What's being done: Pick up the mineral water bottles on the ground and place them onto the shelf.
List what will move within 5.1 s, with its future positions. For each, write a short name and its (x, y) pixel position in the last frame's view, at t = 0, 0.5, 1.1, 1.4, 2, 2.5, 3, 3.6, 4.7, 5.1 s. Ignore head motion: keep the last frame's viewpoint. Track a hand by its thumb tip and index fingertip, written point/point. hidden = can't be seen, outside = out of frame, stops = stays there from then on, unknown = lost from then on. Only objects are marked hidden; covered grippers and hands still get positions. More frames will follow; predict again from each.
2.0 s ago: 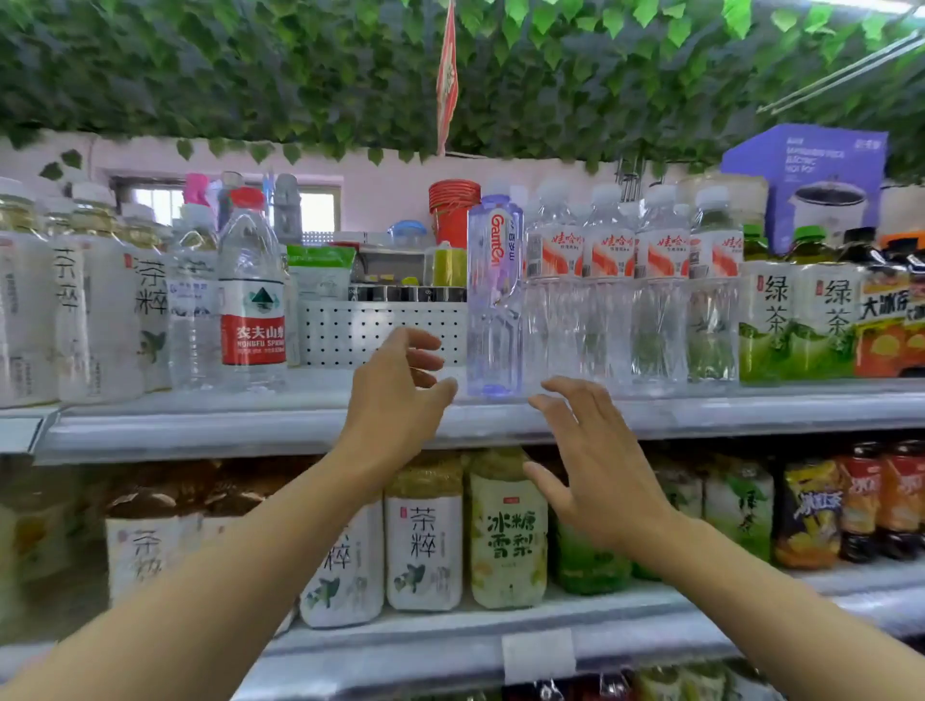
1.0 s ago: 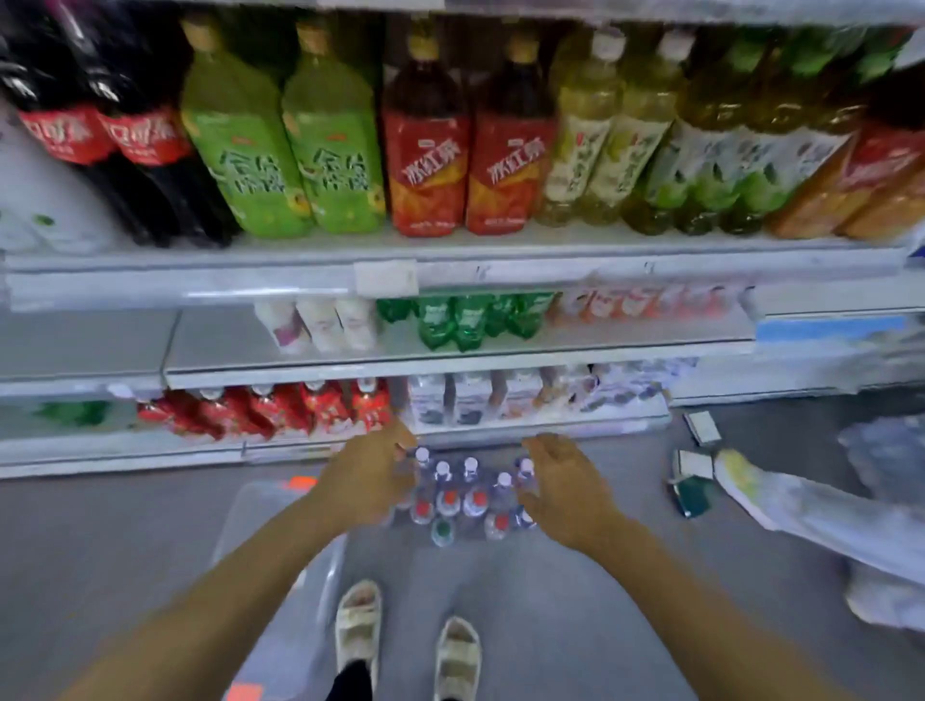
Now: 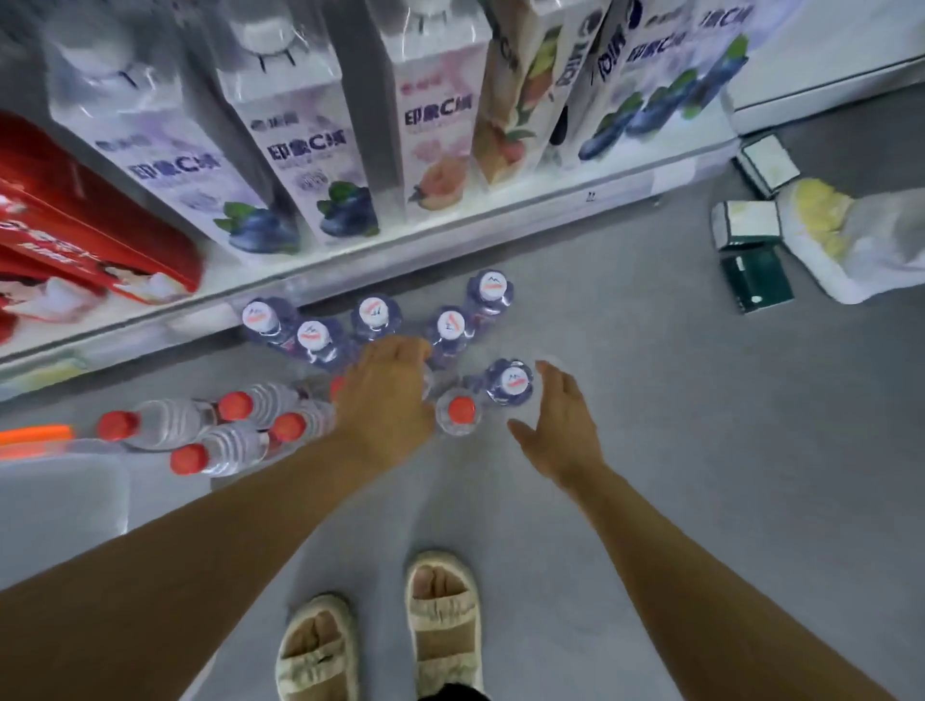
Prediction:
left hand: (435, 398)/(425, 355) (419, 378)/(418, 339) (447, 325)/(403, 147) unknown
right hand: (511, 420)/(538, 360) (485, 396)/(509, 360) (649, 33)/outside unknown

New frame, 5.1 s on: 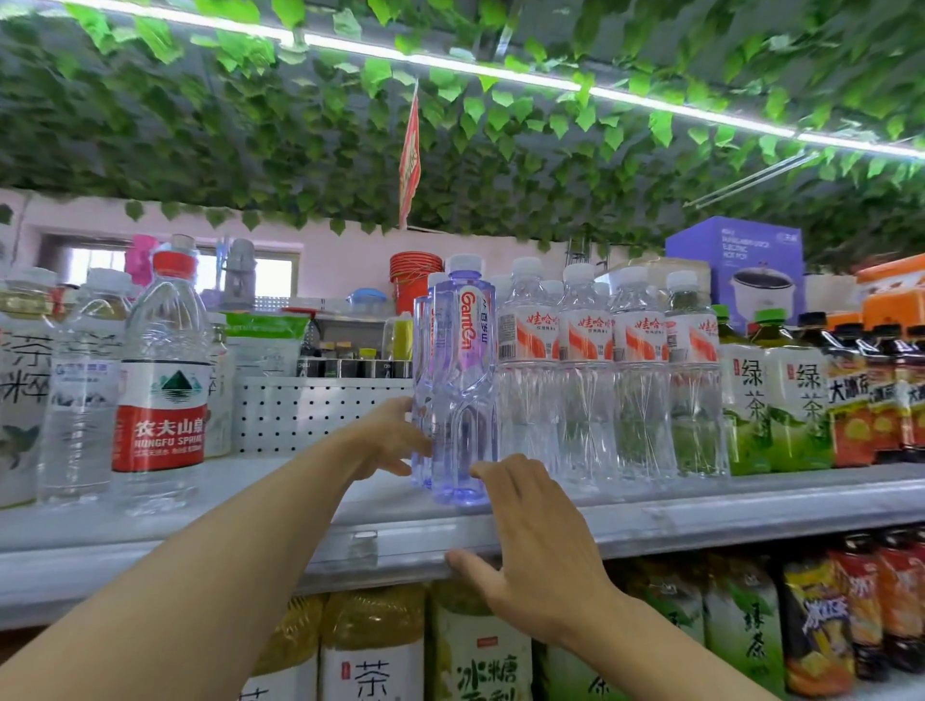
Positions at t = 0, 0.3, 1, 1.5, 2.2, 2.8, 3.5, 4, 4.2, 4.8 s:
left hand: (432, 456)/(434, 418) (424, 466)/(436, 425) (429, 463)/(440, 422) (419, 469)/(427, 425) outside unknown
right hand: (439, 541)/(459, 458) (440, 545)/(459, 458) (439, 544)/(460, 459) (440, 546)/(462, 461) outside outside unknown

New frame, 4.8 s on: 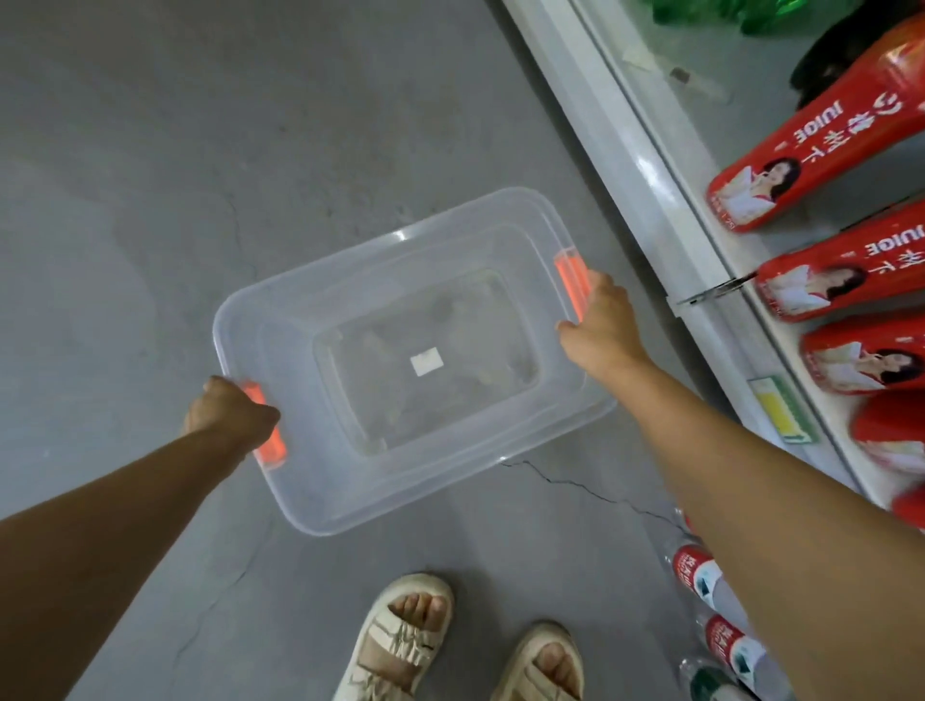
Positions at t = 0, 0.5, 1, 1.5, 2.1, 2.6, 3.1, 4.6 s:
clear plastic bin with orange latches: (419, 361) (416, 356) (401, 340) (401, 340) (401, 340) hidden hidden hidden
left hand: (273, 414)/(235, 395) (273, 409)/(227, 382) (513, 481)/(493, 393) outside/(843, 642) outside outside outside unknown
right hand: (565, 321)/(591, 274) (543, 326)/(585, 266) (712, 483)/(777, 433) outside outside outside outside unknown

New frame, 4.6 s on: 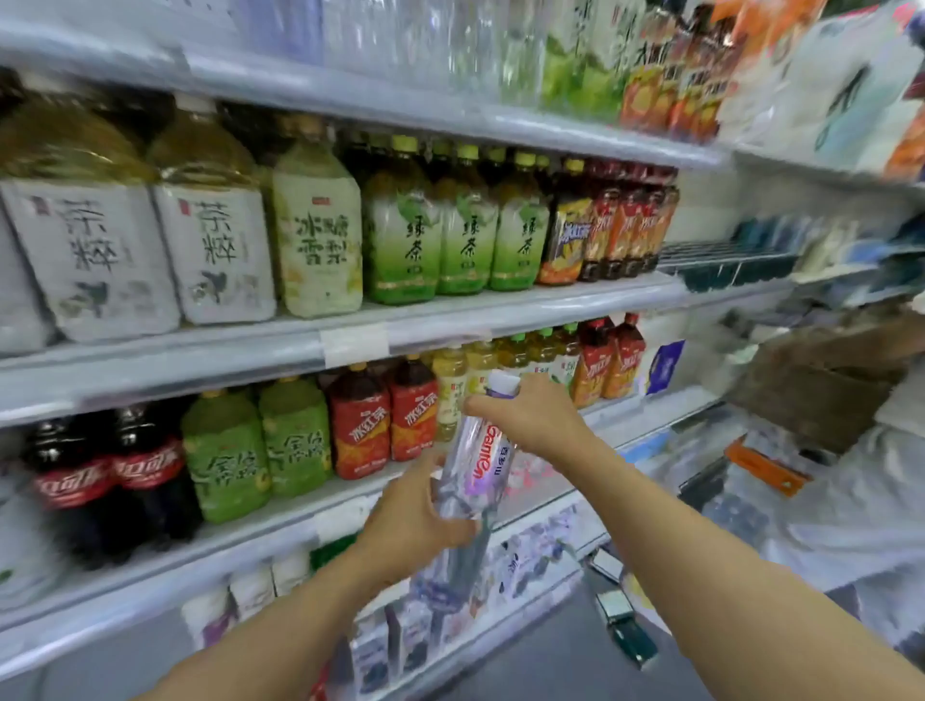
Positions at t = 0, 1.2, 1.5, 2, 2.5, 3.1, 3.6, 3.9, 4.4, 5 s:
purple Ganten water bottle: (468, 491) outside outside outside outside outside outside outside outside outside
left hand: (488, 530)/(467, 461) outside outside outside outside outside (232, 25)/outside (240, 31)/(251, 8) (249, 31)/(266, 13) (218, 17)/outside
right hand: (458, 402)/(498, 421) outside outside (130, 15)/outside (144, 26)/(182, 42) (149, 34)/(188, 40) (153, 37)/(194, 43) stops

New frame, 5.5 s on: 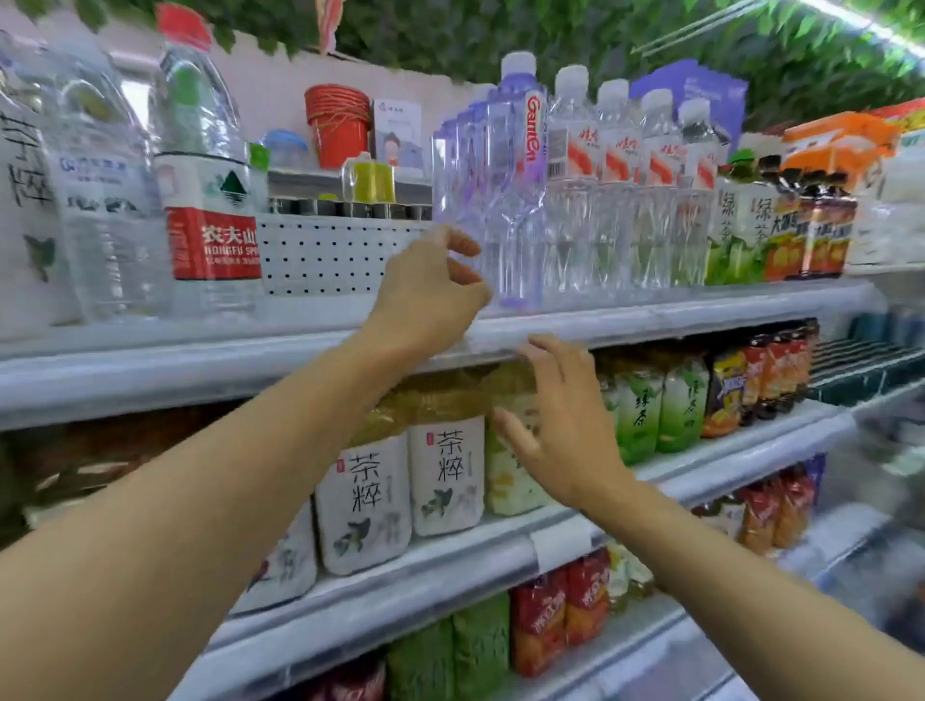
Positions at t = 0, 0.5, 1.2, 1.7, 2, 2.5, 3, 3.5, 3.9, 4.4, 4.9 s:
purple Ganten water bottle: hidden outside outside outside outside outside outside outside outside (800, 528) (592, 351)
left hand: (491, 277)/(483, 243) (595, 659)/(593, 625) outside outside outside outside outside outside outside/(798, 682) (790, 539)/(756, 498) (615, 346)/(558, 308)
right hand: (495, 403)/(518, 352) (628, 691)/(635, 631) outside outside outside outside outside outside (796, 634)/(825, 653) (800, 452)/(783, 427) (619, 341)/(622, 275)

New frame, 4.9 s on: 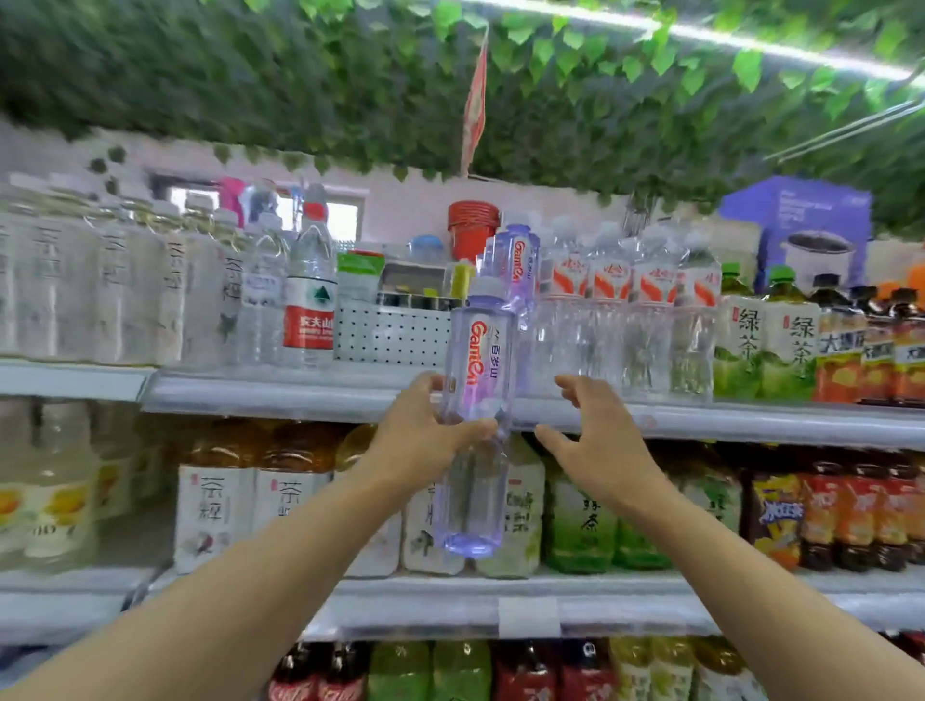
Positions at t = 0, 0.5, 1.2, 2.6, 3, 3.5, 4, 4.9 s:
purple Ganten water bottle: (478, 419) (397, 285) (421, 299) (466, 310) stops
left hand: (498, 419)/(473, 389) (411, 284)/(394, 265) (432, 297)/(416, 283) (465, 348)/(463, 337) (468, 353)/(473, 348) (470, 354)/(478, 348) (472, 353)/(480, 347) (427, 351)/(423, 332)
right hand: (533, 421)/(552, 372) (433, 365)/(454, 325) (429, 386)/(447, 385) (437, 386)/(450, 382) (436, 385)/(448, 379) (436, 386)/(448, 379) (437, 385)/(449, 382) (445, 387)/(453, 382)

